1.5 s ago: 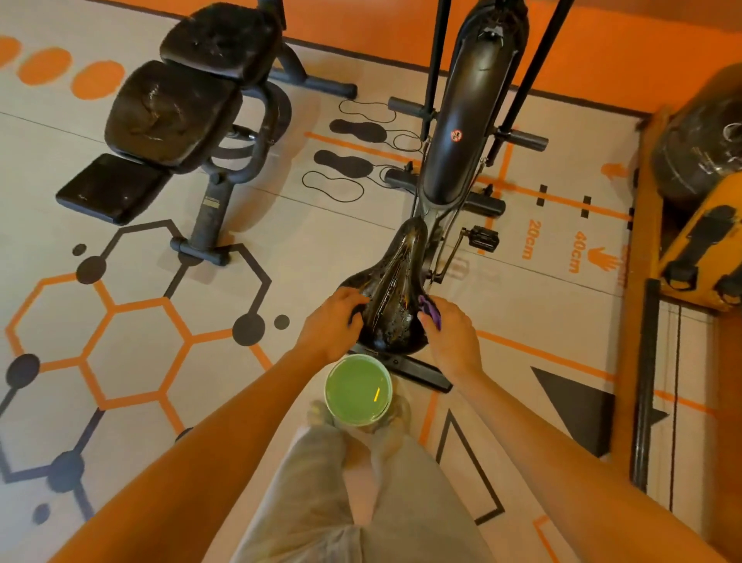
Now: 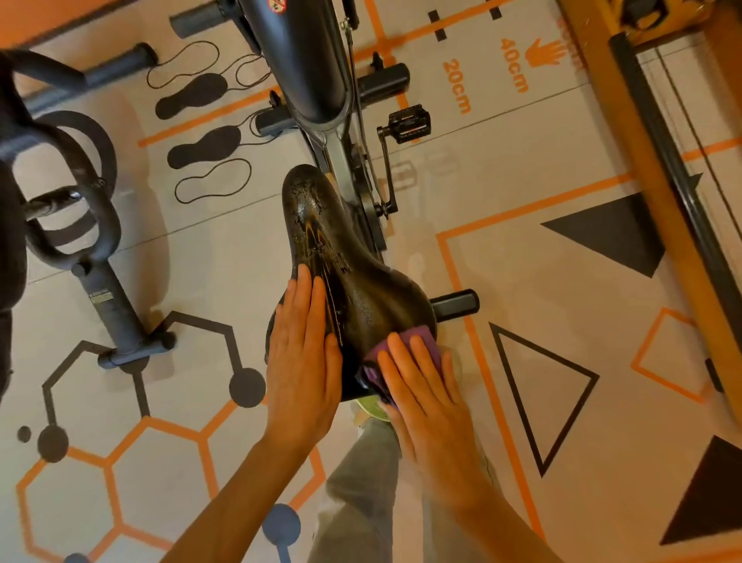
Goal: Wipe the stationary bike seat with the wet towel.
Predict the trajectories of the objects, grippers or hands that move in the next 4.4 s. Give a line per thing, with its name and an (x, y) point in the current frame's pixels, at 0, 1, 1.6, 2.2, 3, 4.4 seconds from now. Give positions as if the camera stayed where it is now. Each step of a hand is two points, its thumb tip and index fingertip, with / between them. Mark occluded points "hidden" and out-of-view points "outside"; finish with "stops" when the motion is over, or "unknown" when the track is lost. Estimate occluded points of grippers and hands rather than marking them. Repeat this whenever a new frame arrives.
purple wet towel: (400, 358) (367, 257) (398, 284) (408, 339) (345, 263) (270, 173)
left hand: (329, 331)/(314, 280) (329, 331)/(314, 280) (327, 332)/(311, 283) (329, 332)/(314, 280) (309, 327)/(290, 276) (312, 324)/(294, 276)
right hand: (381, 394)/(387, 343) (372, 268)/(364, 254) (387, 308)/(390, 278) (380, 376)/(398, 330) (325, 298)/(331, 255) (283, 185)/(280, 163)

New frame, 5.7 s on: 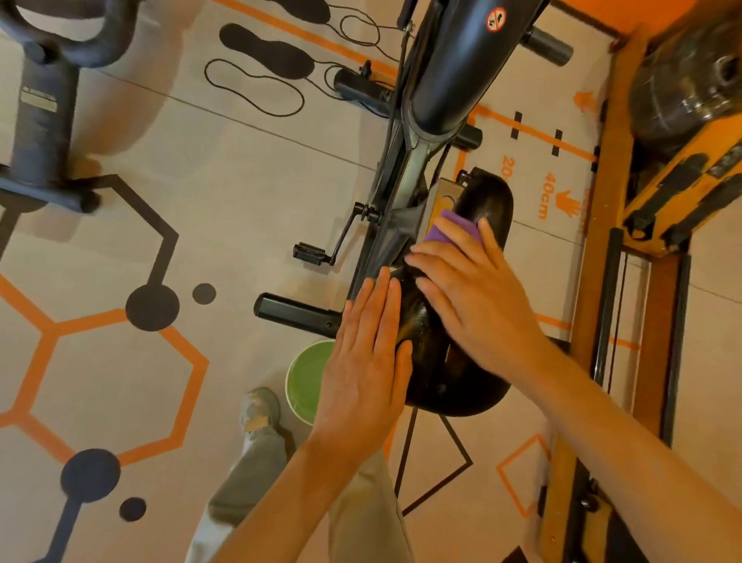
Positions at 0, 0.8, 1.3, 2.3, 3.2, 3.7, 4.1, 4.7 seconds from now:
purple wet towel: (452, 233) (455, 294) (477, 282) (461, 385) (422, 363) (436, 305) (453, 231) (407, 284)
left hand: (405, 340)/(391, 283) (404, 337)/(391, 281) (405, 338)/(392, 280) (405, 337)/(391, 280) (377, 340)/(374, 289) (375, 345)/(374, 288) (373, 351)/(361, 292) (369, 351)/(348, 291)
right hand: (420, 279)/(409, 268) (433, 328)/(443, 280) (452, 299)/(476, 261) (430, 411)/(441, 368) (397, 374)/(409, 331) (405, 306)/(434, 265) (410, 250)/(408, 235) (383, 309)/(376, 282)

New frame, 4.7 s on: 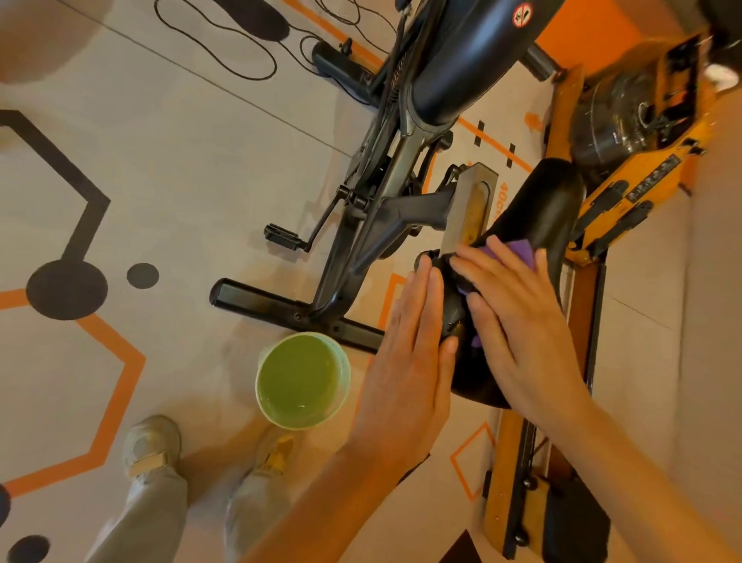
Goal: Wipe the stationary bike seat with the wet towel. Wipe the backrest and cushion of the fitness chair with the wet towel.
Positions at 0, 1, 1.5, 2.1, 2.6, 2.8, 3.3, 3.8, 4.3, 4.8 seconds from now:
purple wet towel: (501, 265) (454, 279) (497, 334) (431, 312) (471, 350) (417, 304) (423, 297) (425, 462) (369, 480) (259, 408)
left hand: (459, 338)/(442, 268) (441, 365)/(404, 310) (438, 363)/(396, 313) (428, 380)/(399, 326) (378, 389)/(356, 343) (380, 390)/(351, 344) (386, 418)/(371, 374) outside/(237, 541) outside outside
right hand: (474, 291)/(450, 262) (425, 288)/(404, 272) (484, 378)/(465, 335) (417, 348)/(391, 314) (478, 386)/(436, 372) (391, 347)/(390, 321) (398, 349)/(391, 308) (438, 462)/(413, 454) (369, 501)/(366, 484) (245, 405)/(262, 411)

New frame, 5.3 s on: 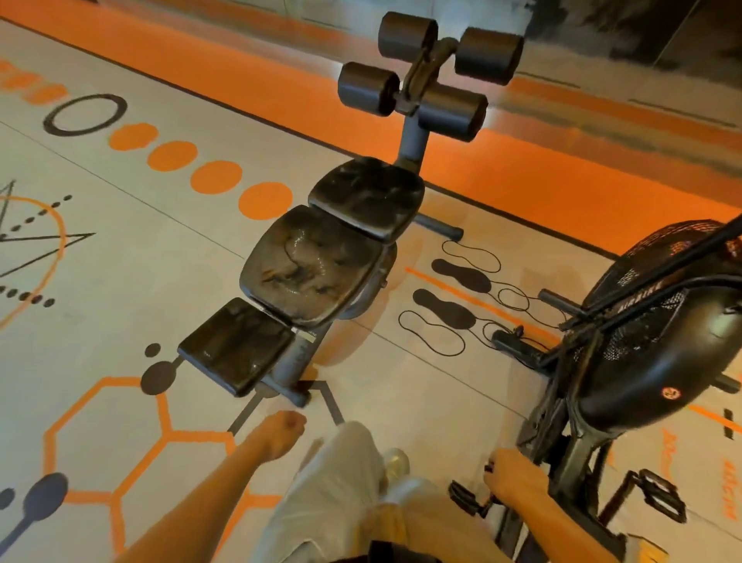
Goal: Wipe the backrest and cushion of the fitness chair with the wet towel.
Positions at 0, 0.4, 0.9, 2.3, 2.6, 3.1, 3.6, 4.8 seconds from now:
purple wet towel: (488, 469) (494, 419) (479, 314) (420, 177) (413, 176) (412, 186) (412, 189) (399, 181)
left hand: (297, 427)/(304, 425) (315, 373)/(320, 381) (322, 289)/(325, 299) (384, 187)/(382, 187) (382, 190)/(376, 180) stops
right hand: (486, 469)/(491, 475) (493, 416)/(499, 415) (478, 311)/(483, 316) (415, 176)/(414, 179) (409, 174)/(408, 171) (407, 188)/(408, 183) (406, 196)/(408, 183) (398, 187)/(397, 177)

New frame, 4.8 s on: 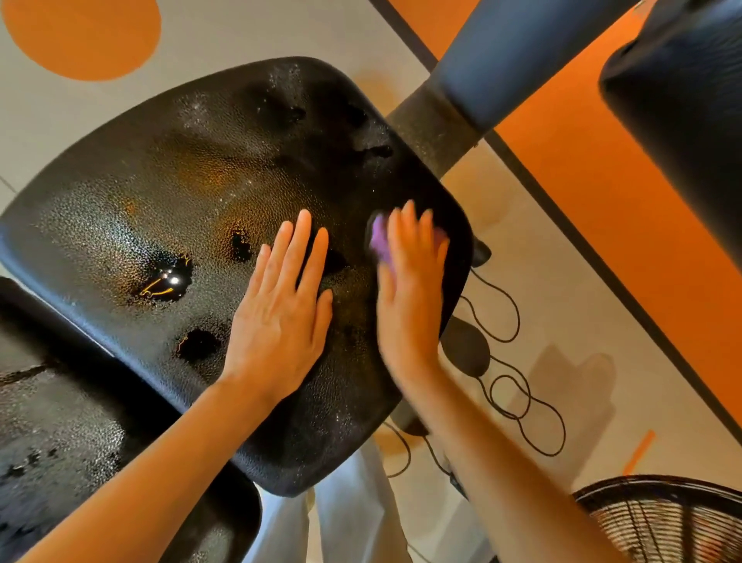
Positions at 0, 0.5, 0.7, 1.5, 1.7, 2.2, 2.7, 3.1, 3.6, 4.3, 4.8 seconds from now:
purple wet towel: (397, 239) (414, 196) (382, 237) (403, 154) (383, 166) (329, 211) (360, 126) (366, 102) (299, 122) (318, 88) (238, 114)
left hand: (327, 289)/(317, 230) (291, 256)/(268, 193) (283, 250)/(257, 190) (252, 212)/(230, 148) (250, 192)/(233, 130) (253, 194)/(234, 130) (251, 193)/(233, 129) (220, 191)/(211, 125) (180, 193)/(163, 123) stops
right hand: (386, 261)/(397, 217) (389, 196)/(408, 157) (357, 255)/(368, 213) (370, 154)/(395, 119) (357, 170)/(373, 141) (302, 230)/(305, 186) (348, 125)/(365, 94) (341, 86)/(361, 73) (275, 127)/(294, 99) (297, 88)/(318, 59) (221, 128)/(226, 91)

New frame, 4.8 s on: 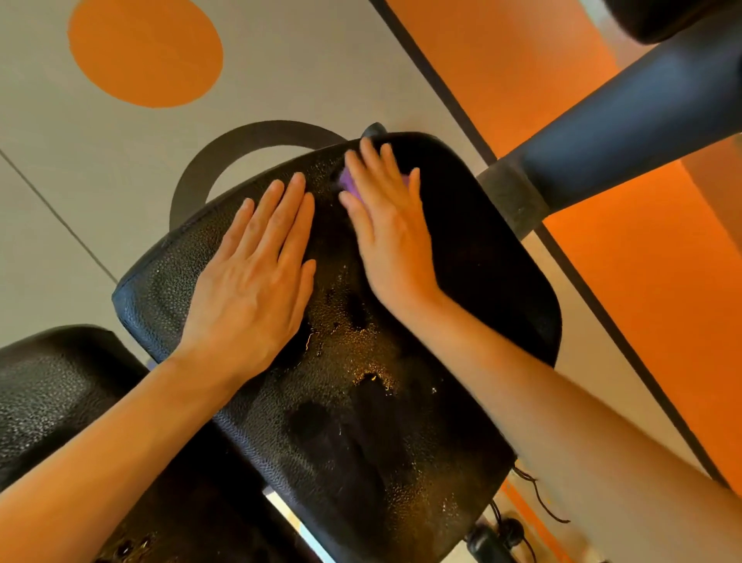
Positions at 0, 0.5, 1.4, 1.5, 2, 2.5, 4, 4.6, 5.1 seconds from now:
purple wet towel: (365, 182) (433, 121) (339, 165) (366, 145) (373, 274) (329, 227) (313, 321) (208, 227) (195, 240)
left hand: (313, 258)/(303, 189) (313, 256)/(303, 188) (312, 256)/(304, 188) (298, 262)/(289, 191) (199, 354)/(147, 277) (205, 350)/(150, 278) (198, 348)/(141, 279) (197, 347)/(139, 278) (143, 413)/(63, 352)
right hand: (350, 195)/(354, 159) (433, 118)/(439, 104) (325, 179)/(322, 142) (359, 148)/(362, 115) (351, 291)/(346, 247) (297, 236)/(292, 195) (295, 347)/(275, 300) (185, 250)/(172, 199) (161, 271)/(154, 216)

